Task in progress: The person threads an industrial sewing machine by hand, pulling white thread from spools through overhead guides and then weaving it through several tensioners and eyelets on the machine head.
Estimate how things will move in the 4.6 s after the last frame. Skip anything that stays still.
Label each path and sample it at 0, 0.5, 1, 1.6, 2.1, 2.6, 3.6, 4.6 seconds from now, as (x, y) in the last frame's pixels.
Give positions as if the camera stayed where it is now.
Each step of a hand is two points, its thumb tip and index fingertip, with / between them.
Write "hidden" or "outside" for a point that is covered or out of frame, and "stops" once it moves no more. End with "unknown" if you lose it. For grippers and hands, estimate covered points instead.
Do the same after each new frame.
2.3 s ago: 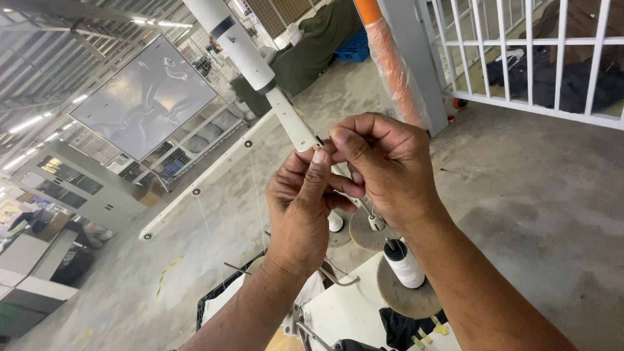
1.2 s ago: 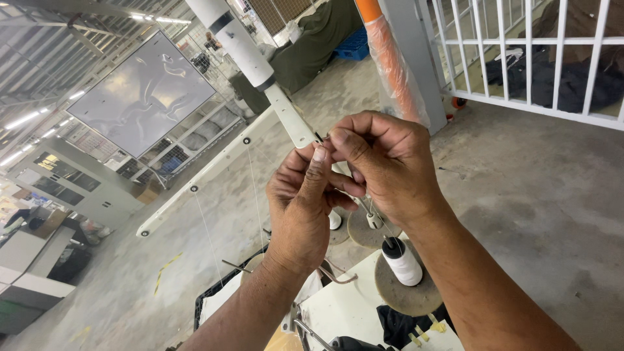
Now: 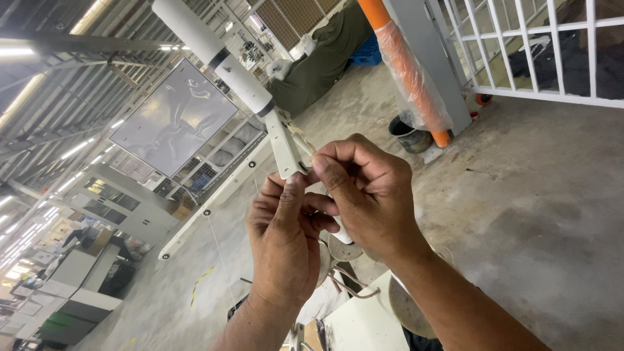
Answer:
white sewing thread: (308, 169) (308, 168) (306, 168) (307, 168) (311, 174) (330, 200) (325, 165) (311, 165)
left hand: (296, 175)/(303, 185) (297, 176)/(312, 181) (296, 181)/(308, 183) (300, 184)/(307, 184) (306, 189)/(311, 184) (326, 213)/(329, 204) (299, 185)/(319, 199) (305, 182)/(320, 189)
right hand: (319, 161)/(316, 169) (317, 160)/(316, 169) (314, 163)/(313, 173) (314, 162)/(312, 172) (320, 165)/(317, 172) (336, 201)/(337, 205) (338, 167)/(333, 168) (323, 162)/(320, 161)

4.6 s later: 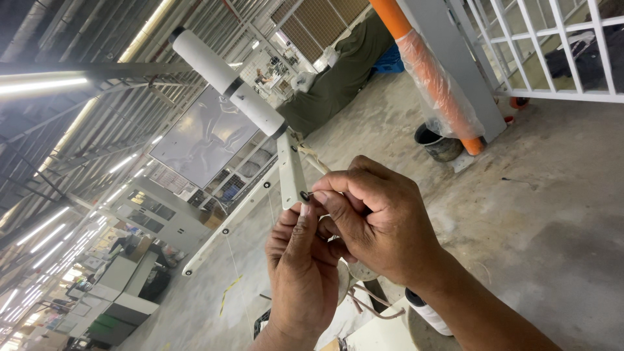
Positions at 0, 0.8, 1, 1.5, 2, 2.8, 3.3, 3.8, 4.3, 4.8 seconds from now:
white sewing thread: (310, 195) (309, 199) (307, 198) (307, 202) (298, 214) outside outside outside outside outside
left hand: (309, 208)/(324, 216) (309, 213)/(326, 209) (302, 222)/(309, 209) (300, 207)/(308, 206) (286, 217)/(299, 229) outside outside outside outside outside
right hand: (322, 192)/(320, 191) (314, 199)/(310, 191) (312, 203)/(302, 189) (312, 209)/(303, 188) (306, 211)/(301, 190) outside outside outside outside outside

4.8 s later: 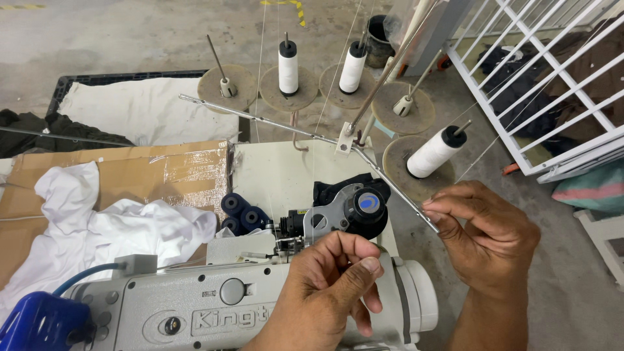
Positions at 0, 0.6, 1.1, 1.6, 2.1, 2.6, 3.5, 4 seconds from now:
white sewing thread: (468, 170) (470, 179) (490, 199) (474, 176) (459, 176) (442, 175) (438, 176) (399, 280)
left hand: (379, 262)/(378, 261) (401, 253)/(399, 234) (425, 258)/(420, 277) (416, 238)/(428, 235) (419, 243)/(428, 231) (418, 233)/(412, 216) (399, 219)/(398, 239) (360, 350)/outside
right hand: (426, 212)/(430, 204) (441, 225)/(448, 217) (439, 265)/(438, 255) (438, 208)/(441, 207) (430, 210)/(430, 207) (423, 221)/(422, 208) (420, 207)/(427, 195) outside/(384, 323)

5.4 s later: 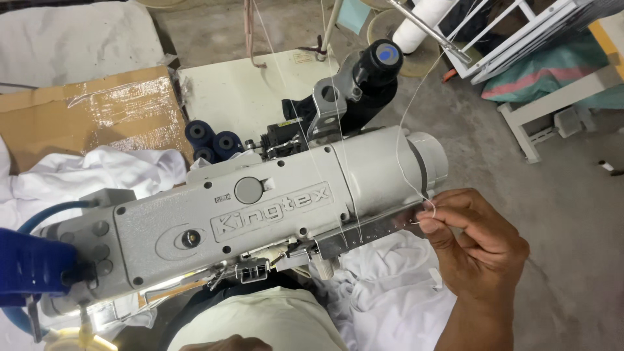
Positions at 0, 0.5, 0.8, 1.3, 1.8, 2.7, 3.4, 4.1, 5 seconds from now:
white sewing thread: (401, 161) (402, 166) (402, 170) (400, 171) (394, 172) (391, 166) (404, 171) (398, 169) (401, 165)
right hand: (425, 225)/(428, 217) (421, 230)/(425, 220) (420, 230)/(424, 221) (410, 233)/(418, 221) (451, 208)/(441, 196) (421, 203)/(422, 200) (429, 218)/(431, 208) (417, 207)/(422, 198) (421, 211)/(426, 203)

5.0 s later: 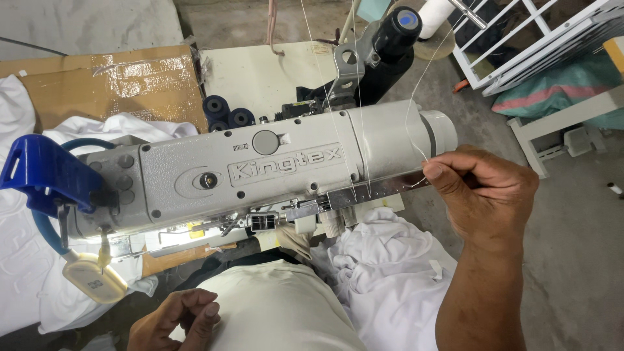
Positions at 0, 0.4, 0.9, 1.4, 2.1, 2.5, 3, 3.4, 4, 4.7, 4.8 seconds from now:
white sewing thread: (409, 127) (409, 128) (409, 131) (409, 132) (407, 136) (407, 136) (408, 126) (425, 128) (426, 130) (423, 136) (424, 136)
right hand: (425, 167)/(431, 162) (423, 171)/(428, 165) (419, 175)/(425, 169) (420, 174)/(425, 168) (438, 191)/(443, 176) (427, 149)/(421, 153) (418, 158)/(420, 157) (428, 174)/(424, 166) (427, 181)/(428, 169) (422, 186)/(423, 177) (424, 188)/(424, 177)

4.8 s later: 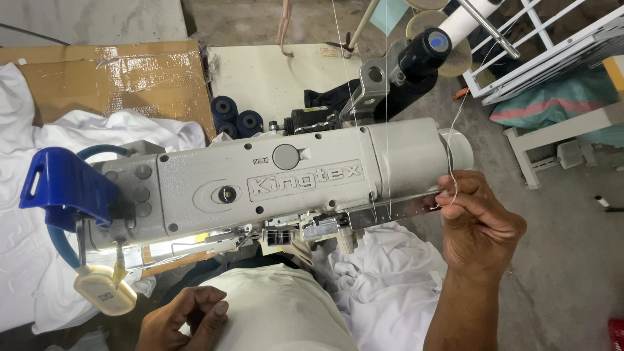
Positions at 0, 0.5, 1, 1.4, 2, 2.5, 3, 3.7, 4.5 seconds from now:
white sewing thread: (449, 159) (450, 158) (451, 159) (456, 159) (454, 159) (451, 155) (450, 155) (457, 154) (471, 127)
left hand: (224, 306)/(221, 302) (223, 305)/(221, 302) (222, 304)/(221, 300) (223, 303)/(221, 299) (223, 304)/(221, 299) (222, 303)/(221, 298) (222, 302)/(221, 296) (413, 246)/(401, 225) (466, 176)/(460, 187)
right hand: (445, 211)/(444, 199) (445, 207)/(441, 199) (451, 206)/(444, 201) (460, 211)/(452, 201) (448, 209)/(447, 198) (451, 201)/(449, 194) (445, 188)/(446, 188) (450, 201)/(449, 194) (491, 214)/(460, 189)

